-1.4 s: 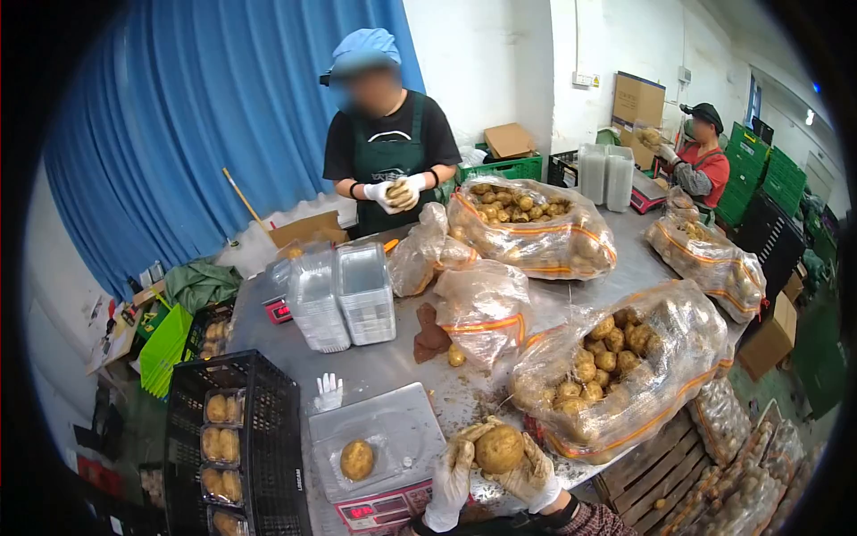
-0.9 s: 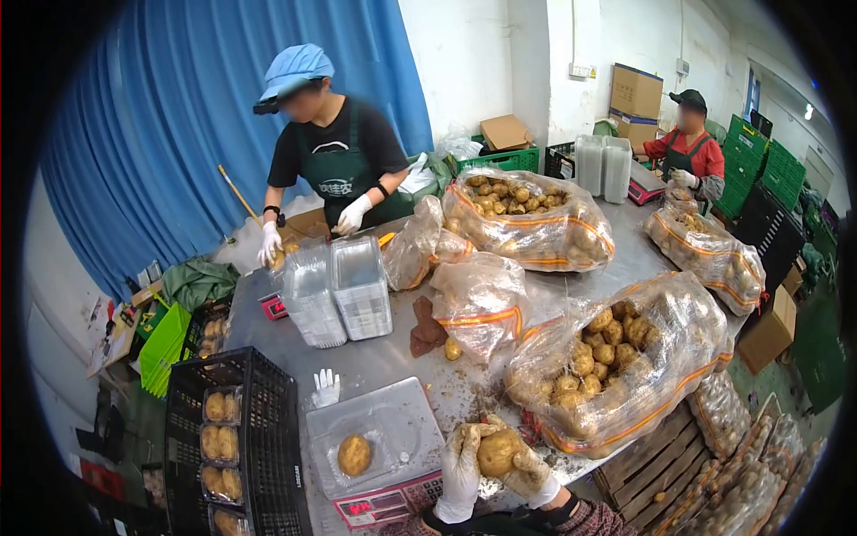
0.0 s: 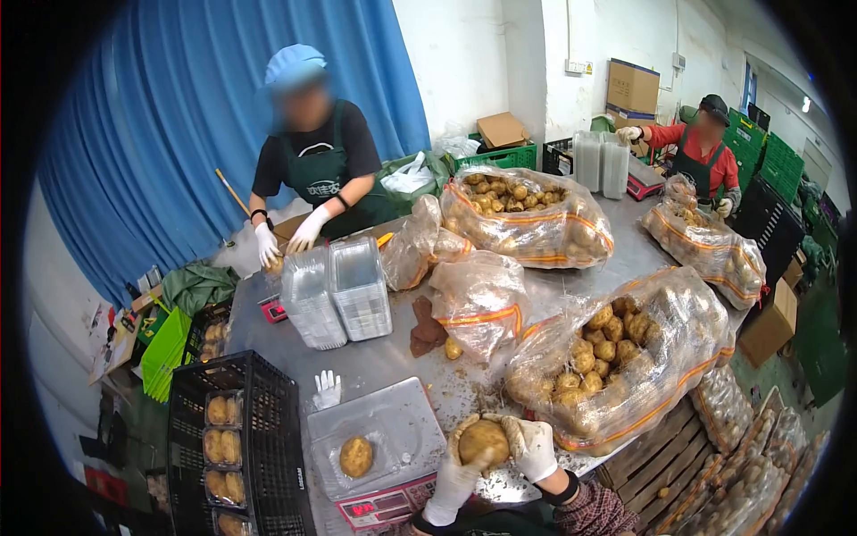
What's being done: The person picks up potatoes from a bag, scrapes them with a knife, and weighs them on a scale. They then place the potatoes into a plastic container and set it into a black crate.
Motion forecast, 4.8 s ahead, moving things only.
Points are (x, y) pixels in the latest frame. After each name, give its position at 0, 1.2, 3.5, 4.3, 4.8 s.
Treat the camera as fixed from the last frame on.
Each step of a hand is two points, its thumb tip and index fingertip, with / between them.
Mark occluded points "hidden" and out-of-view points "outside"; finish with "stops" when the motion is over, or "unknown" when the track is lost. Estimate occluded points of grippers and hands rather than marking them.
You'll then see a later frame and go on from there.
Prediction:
round yellow potato: (483, 444) (404, 455) (375, 455) stops
muddy brown potato: hidden hidden hidden (511, 436) (487, 457)
left hand: (482, 450)/(471, 424) (423, 462)/(400, 439) (491, 492)/(482, 475) (525, 464)/(489, 410) (493, 468)/(477, 435)
right hand: (499, 428)/(495, 409) (531, 446)/(527, 446) (532, 330)/(532, 318) (513, 444)/(507, 410) (511, 443)/(489, 426)

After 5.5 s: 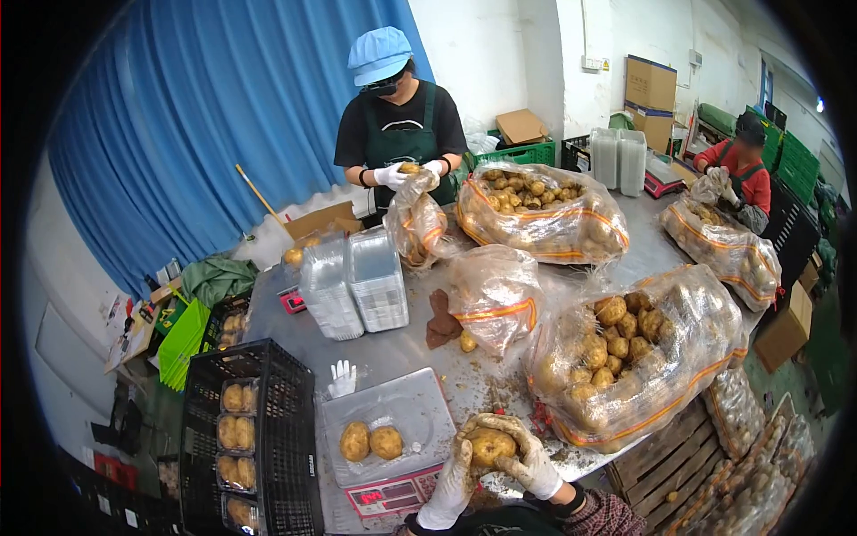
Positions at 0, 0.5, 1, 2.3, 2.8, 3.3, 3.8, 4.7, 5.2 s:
muddy brown potato: (490, 446) (481, 445) (465, 450) (489, 447) (494, 460) (420, 442) (449, 402) (458, 438) (431, 441)
crumpled plastic bag with orange stripes: (491, 297) (491, 297) (491, 297) (491, 297) (491, 297) (487, 293) (466, 318) (509, 385) (531, 374)
left hand: (465, 444)/(483, 424) (457, 447)/(470, 425) (491, 459)/(448, 427) (470, 429)/(478, 424) (461, 441)/(495, 438) (389, 456)/(414, 430) (418, 400)/(444, 386) (422, 431)/(459, 419) (387, 435)/(435, 416)
right hand: (492, 464)/(489, 423) (514, 425)/(501, 408) (475, 476)/(472, 434) (490, 473)/(499, 431) (497, 420)/(503, 422) (497, 297)/(512, 271) (475, 390)/(455, 353) (477, 411)/(478, 400) (489, 374)/(483, 364)

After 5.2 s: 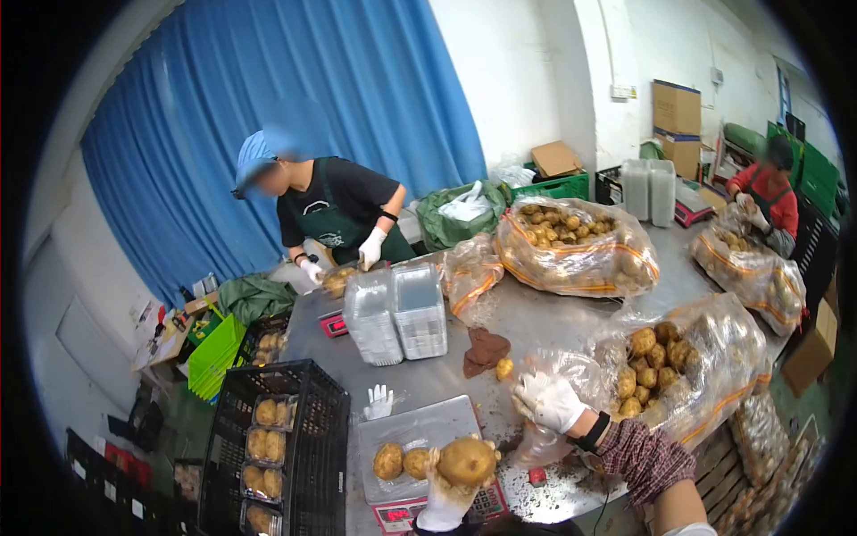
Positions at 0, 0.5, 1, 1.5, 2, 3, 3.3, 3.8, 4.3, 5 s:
oval yellow potato: (388, 461) (388, 461) (388, 461) (388, 461) (382, 456) (384, 450) (384, 451) (379, 453) (379, 453) (240, 417)
round yellow potato: (418, 464) (418, 464) (418, 464) (418, 464) (418, 464) (405, 445) (405, 446) (405, 446) (405, 446) (267, 433)
muddy brown potato: (466, 461) (465, 457) (470, 457) (391, 457) (390, 477) (399, 471) (396, 467) (394, 471) (394, 471) (240, 448)
clear plastic clamshell container: (404, 457) (404, 457) (404, 457) (404, 457) (404, 457) (404, 457) (404, 457) (404, 457) (409, 457) (263, 438)
crumpled plastic bag with orange stripes: (562, 402) (538, 387) stops
left hand: (426, 453)/(471, 438) (438, 452)/(445, 444) (453, 515)/(460, 511) (373, 476)/(349, 449) (374, 466)/(364, 451) (410, 483)/(375, 447) (403, 466)/(363, 440) (351, 486)/(365, 485) (373, 493)/(373, 490) (245, 451)/(247, 441)
right hand: (524, 401)/(518, 391) (465, 473)/(468, 439) (479, 461)/(469, 437) (388, 474)/(389, 433) (386, 487)/(390, 462) (418, 462)/(398, 429) (422, 437)/(415, 408) (433, 463)/(424, 443) (442, 463)/(442, 454) (356, 370)/(346, 353)

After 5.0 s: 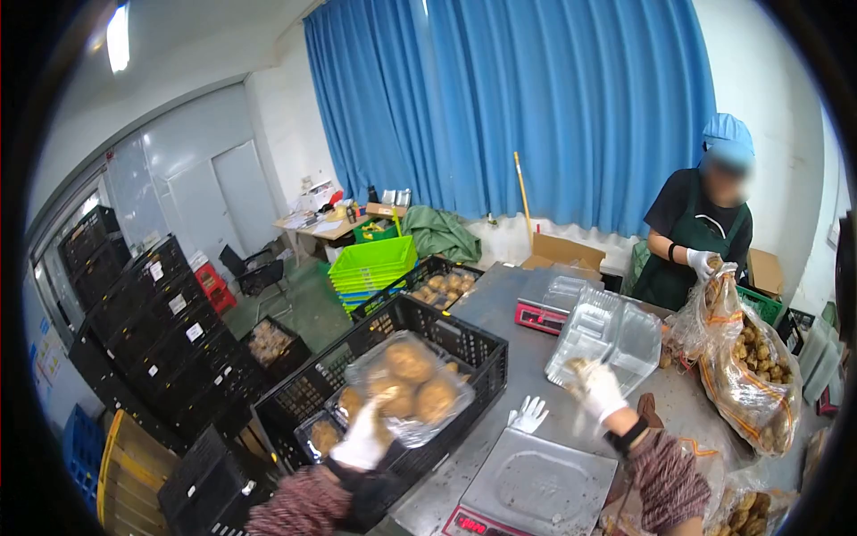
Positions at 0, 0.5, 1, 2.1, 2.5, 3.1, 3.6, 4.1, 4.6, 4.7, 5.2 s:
oval yellow potato: (408, 362) (400, 397) hidden hidden hidden hidden hidden hidden hidden hidden hidden
round yellow potato: (435, 399) (415, 421) hidden hidden hidden hidden hidden hidden hidden hidden hidden
muddy brown potato: (392, 397) (387, 414) hidden hidden hidden hidden hidden hidden hidden hidden hidden
clear plastic clamshell container: (408, 387) (395, 411) (407, 420) hidden hidden hidden hidden hidden hidden hidden hidden
clear plastic clamshell container: hidden (598, 328) (532, 493) (539, 481) stops
large oblong yellow potato: hidden hidden hidden (734, 500) outside outside outside outside outside outside (577, 535)
left hand: (392, 399)/(399, 389) (390, 405)/(392, 409) (408, 413)/(406, 420) outside/(605, 525) outside outside/(664, 512) outside/(662, 522) (633, 512)/(648, 517) (616, 519)/(635, 527) (611, 516)/(630, 523) (593, 507)/(622, 522)
right hand: (566, 391)/(567, 368) (600, 351)/(608, 342) (544, 511)/(538, 503) (736, 513)/(746, 498) unknown

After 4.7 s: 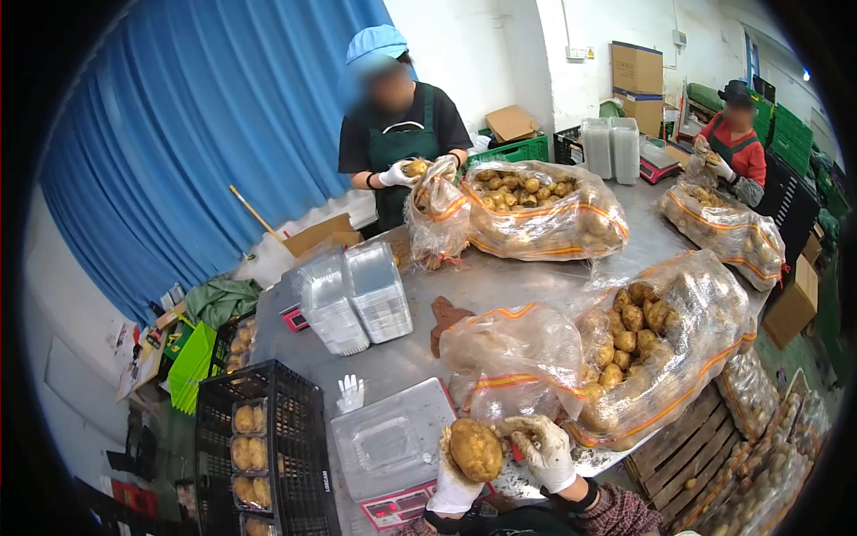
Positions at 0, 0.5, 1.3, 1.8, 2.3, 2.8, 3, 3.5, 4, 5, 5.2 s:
crumpled plastic bag with orange stripes: (512, 360) (512, 360) (512, 360) (512, 360) (512, 360) (497, 355) (486, 362) (496, 367) stops
large oblong yellow potato: (475, 449) (460, 457) (446, 449) (360, 437) (369, 436) (371, 444) stops
oval brownish potato: hidden hidden hidden hidden hidden hidden hidden (619, 352) (519, 446) (551, 441) (538, 439)
left hand: (439, 433)/(475, 422) (420, 437)/(462, 429) (417, 441)/(431, 430) (378, 438)/(352, 418) (395, 458)/(370, 432) (573, 410)/(569, 383) (540, 407)/(535, 383) (562, 411)/(551, 381) (503, 442)/(503, 423) (531, 441)/(544, 425) (536, 457)/(526, 428)
right hand: (514, 436)/(513, 424) (511, 416)/(515, 417) (459, 462)/(466, 432) (638, 340)/(640, 333) (588, 325)/(584, 315) (561, 345)/(558, 344) (580, 379)/(553, 361) (625, 380)/(619, 328) (516, 477)/(530, 418) (548, 462)/(564, 430) (553, 452)/(561, 431)

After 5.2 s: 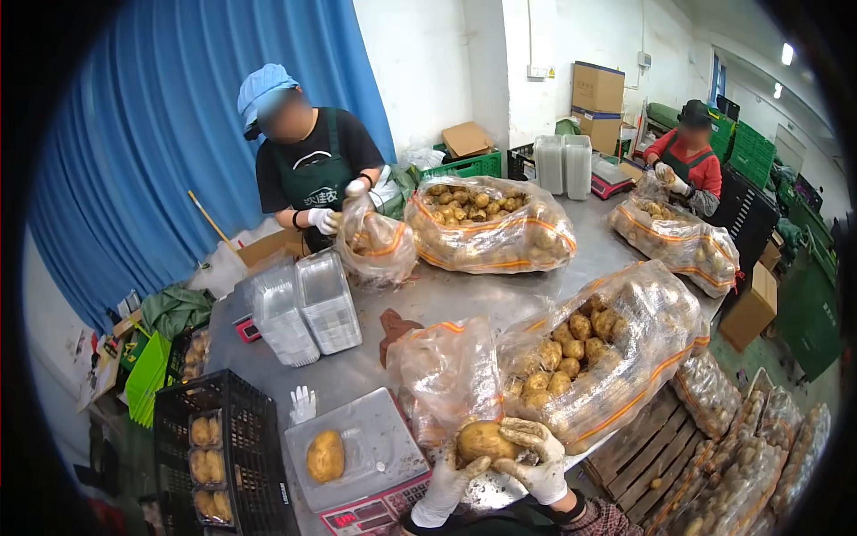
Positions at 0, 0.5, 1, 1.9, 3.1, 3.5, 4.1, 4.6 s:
oval brownish potato: (487, 444) (468, 446) (457, 450) (415, 474) (348, 436) (343, 448) stops
left hand: (486, 461)/(475, 433) (482, 472)/(452, 426) (456, 471)/(447, 430) (409, 484)/(408, 452) (263, 473)/(283, 471) (265, 480)/(267, 470) (306, 491)/(310, 485) (313, 498)/(309, 490)
right hand: (502, 455)/(509, 434) (481, 467)/(481, 455) (472, 474)/(484, 425) (444, 478)/(447, 464) (342, 460)/(345, 418) (339, 410)/(342, 389) (375, 449)/(370, 431) (371, 447)/(370, 443)

